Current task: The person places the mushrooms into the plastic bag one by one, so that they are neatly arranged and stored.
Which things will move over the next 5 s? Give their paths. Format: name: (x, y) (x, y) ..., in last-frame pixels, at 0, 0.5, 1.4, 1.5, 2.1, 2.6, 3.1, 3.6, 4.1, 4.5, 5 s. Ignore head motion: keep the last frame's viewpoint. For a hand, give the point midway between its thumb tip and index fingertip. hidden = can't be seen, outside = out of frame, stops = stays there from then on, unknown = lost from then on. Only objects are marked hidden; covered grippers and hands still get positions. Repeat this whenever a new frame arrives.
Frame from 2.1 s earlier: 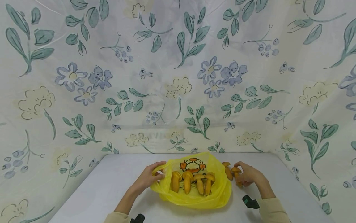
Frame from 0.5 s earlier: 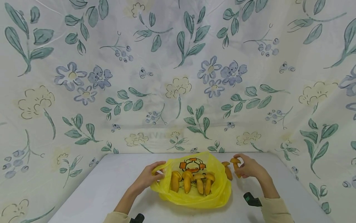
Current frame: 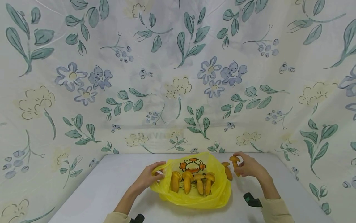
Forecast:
yellow-brown mushroom: (235, 165) (234, 163) (231, 163) (230, 163) (225, 164) (222, 165) (218, 167) (213, 168) (207, 169) (202, 168) (196, 169)
right hand: (224, 162) (223, 161) (220, 161) (218, 161) (214, 163) (211, 164) (207, 165) (202, 166) (196, 167) (191, 166) (186, 167)

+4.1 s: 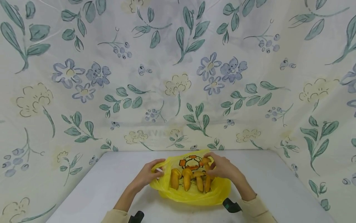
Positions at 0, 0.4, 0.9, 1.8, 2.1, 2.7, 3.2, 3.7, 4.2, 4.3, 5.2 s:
yellow-brown mushroom: (207, 167) (202, 166) (196, 166) (186, 168) (185, 170) (184, 173) (183, 174) stops
right hand: (196, 165) (190, 163) (185, 165) (175, 165) (174, 167) stops

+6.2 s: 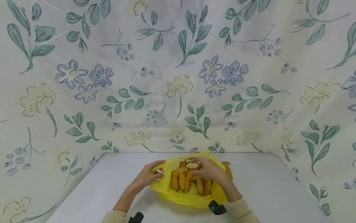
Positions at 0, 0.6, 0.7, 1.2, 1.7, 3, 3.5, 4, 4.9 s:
right hand: (181, 167) (190, 166) (192, 166) (199, 163) (205, 160) (217, 160) (217, 163) (218, 166) (221, 168)

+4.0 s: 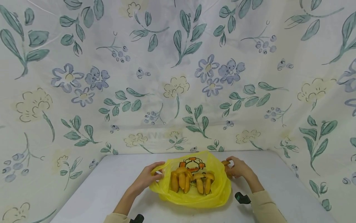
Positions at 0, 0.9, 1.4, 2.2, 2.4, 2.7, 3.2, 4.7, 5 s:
yellow-brown mushroom: (228, 168) (229, 170) (229, 171) (229, 170) (230, 170) (231, 168) (231, 165) (227, 160) (226, 160)
right hand: (217, 166) (220, 167) (219, 167) (220, 167) (220, 166) (221, 164) (221, 161) (217, 156) (215, 156)

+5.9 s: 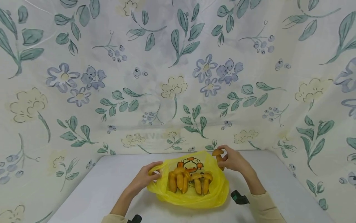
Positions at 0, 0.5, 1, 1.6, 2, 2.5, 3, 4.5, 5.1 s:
yellow-brown mushroom: (220, 159) (216, 160) (212, 162) (207, 163) (205, 164) (202, 166) (199, 168) (193, 176) (194, 176)
right hand: (209, 156) (206, 158) (202, 159) (197, 161) (195, 162) (192, 163) (189, 165) (183, 172) (182, 173)

